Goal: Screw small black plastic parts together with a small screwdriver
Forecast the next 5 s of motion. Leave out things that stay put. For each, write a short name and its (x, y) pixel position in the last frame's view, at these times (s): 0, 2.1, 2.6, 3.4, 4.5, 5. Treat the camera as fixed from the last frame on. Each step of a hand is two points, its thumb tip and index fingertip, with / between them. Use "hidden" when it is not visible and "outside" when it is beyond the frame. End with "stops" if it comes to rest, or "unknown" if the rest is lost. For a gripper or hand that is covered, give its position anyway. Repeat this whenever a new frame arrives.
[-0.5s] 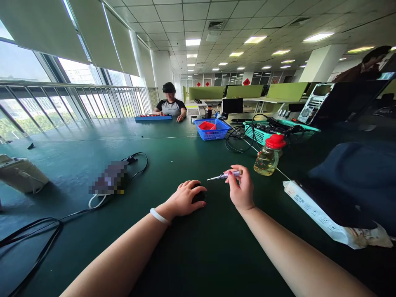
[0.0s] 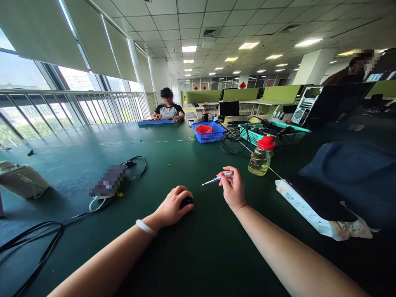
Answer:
small screwdriver: (218, 178) (211, 186) stops
black plastic housing: (186, 201) (99, 217) stops
left hand: (192, 206)/(192, 199) (94, 200)/(88, 203) (92, 205)/(93, 202) (94, 212)/(100, 204) unknown
right hand: (222, 173)/(223, 169) (212, 180)/(211, 175) stops

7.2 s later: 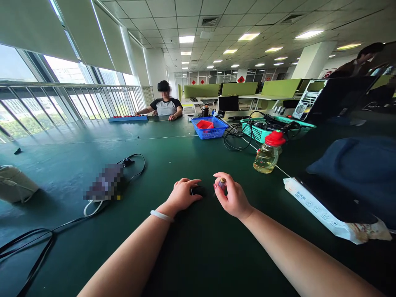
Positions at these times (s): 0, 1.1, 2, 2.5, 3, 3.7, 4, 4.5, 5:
small screwdriver: (222, 184) (212, 197) (204, 215) (207, 212) (211, 200) (211, 201) (213, 200) (212, 197) (213, 201)
right hand: (217, 185)/(214, 177) (211, 199)/(208, 200) (194, 226)/(201, 224) (197, 215)/(204, 221) (206, 195)/(209, 204) (207, 198)/(211, 206) (208, 197)/(211, 205) (207, 195)/(208, 201) (207, 200)/(211, 208)

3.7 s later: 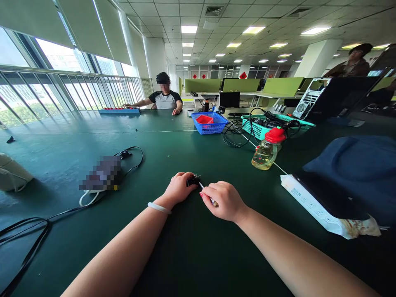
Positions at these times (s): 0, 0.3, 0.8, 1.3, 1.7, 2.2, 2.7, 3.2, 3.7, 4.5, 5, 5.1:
small screwdriver: (209, 195) (210, 194) (209, 191) (210, 195) (206, 197) (207, 195) (208, 193) (218, 174) (218, 177) (212, 188) (210, 188) (214, 185)
small black plastic insert: (197, 177) (198, 177) (198, 177) hidden hidden hidden (196, 176) (196, 165) stops
left hand: (195, 185)/(195, 177) (195, 185)/(195, 177) (195, 185)/(195, 177) (194, 185)/(196, 178) (193, 185)/(196, 178) (194, 185)/(196, 178) (194, 185)/(195, 177) (195, 186)/(196, 178) (198, 193)/(201, 181) stops
right hand: (204, 192)/(208, 200) (205, 191)/(208, 199) (204, 189)/(206, 195) (205, 193)/(208, 201) (201, 196)/(206, 204) (202, 193)/(203, 200) (203, 190)/(205, 198) (212, 174)/(212, 174) (212, 171)/(212, 179) (207, 185)/(207, 192) (205, 186)/(204, 191) (208, 183)/(206, 189)

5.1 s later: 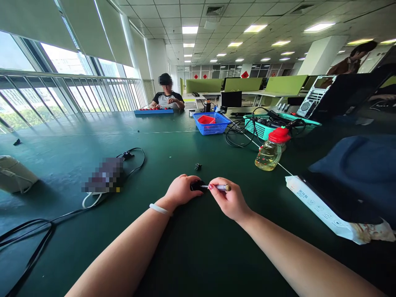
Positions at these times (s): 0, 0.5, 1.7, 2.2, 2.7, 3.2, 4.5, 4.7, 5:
small screwdriver: (217, 187) (216, 184) (215, 166) (213, 174) (208, 171) (213, 173) stops
black plastic housing: (197, 186) (197, 184) (199, 185) (190, 180) (190, 178) (191, 181) (96, 226) stops
left hand: (202, 192)/(201, 182) (202, 189)/(203, 179) (202, 190)/(204, 181) (194, 183)/(191, 170) (189, 181)/(192, 169) (196, 183)/(195, 177) unknown
right hand: (210, 185)/(209, 191) (210, 182)/(209, 188) (217, 167)/(214, 166) (223, 164)/(218, 170) (212, 170)/(209, 170) (226, 162)/(218, 169) stops

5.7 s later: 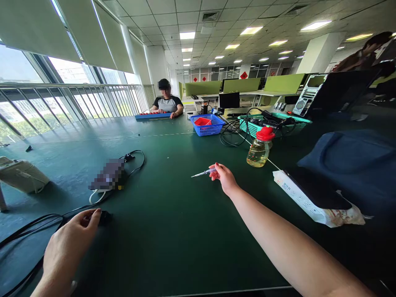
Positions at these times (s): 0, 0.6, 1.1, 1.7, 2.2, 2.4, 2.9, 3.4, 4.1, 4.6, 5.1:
left hand: (101, 209)/(93, 213) (105, 207)/(99, 207) (108, 212)/(103, 210) (97, 224)/(97, 214) (86, 220)/(93, 204) (97, 223)/(111, 209) (105, 220)/(114, 209) (108, 215)/(111, 212) (101, 221)/(106, 208) (103, 223)/(110, 207) (107, 219)/(113, 201)

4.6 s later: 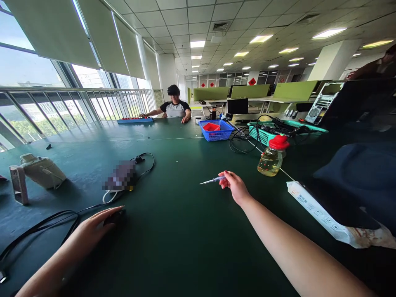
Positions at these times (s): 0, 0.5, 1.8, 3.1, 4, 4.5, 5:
small screwdriver: (214, 180) (214, 180) (215, 177) (220, 187) (210, 198) stops
black plastic housing: (116, 216) (116, 216) (134, 201) (198, 181) stops
left hand: (115, 223)/(121, 207) (119, 218)/(124, 201) (137, 204)/(141, 194) (200, 185)/(203, 171) (199, 187)/(201, 176) stops
right hand: (224, 170)/(219, 175) (224, 170)/(219, 176) (225, 169)/(220, 173) (229, 167)/(223, 180) (204, 200)/(206, 204) stops

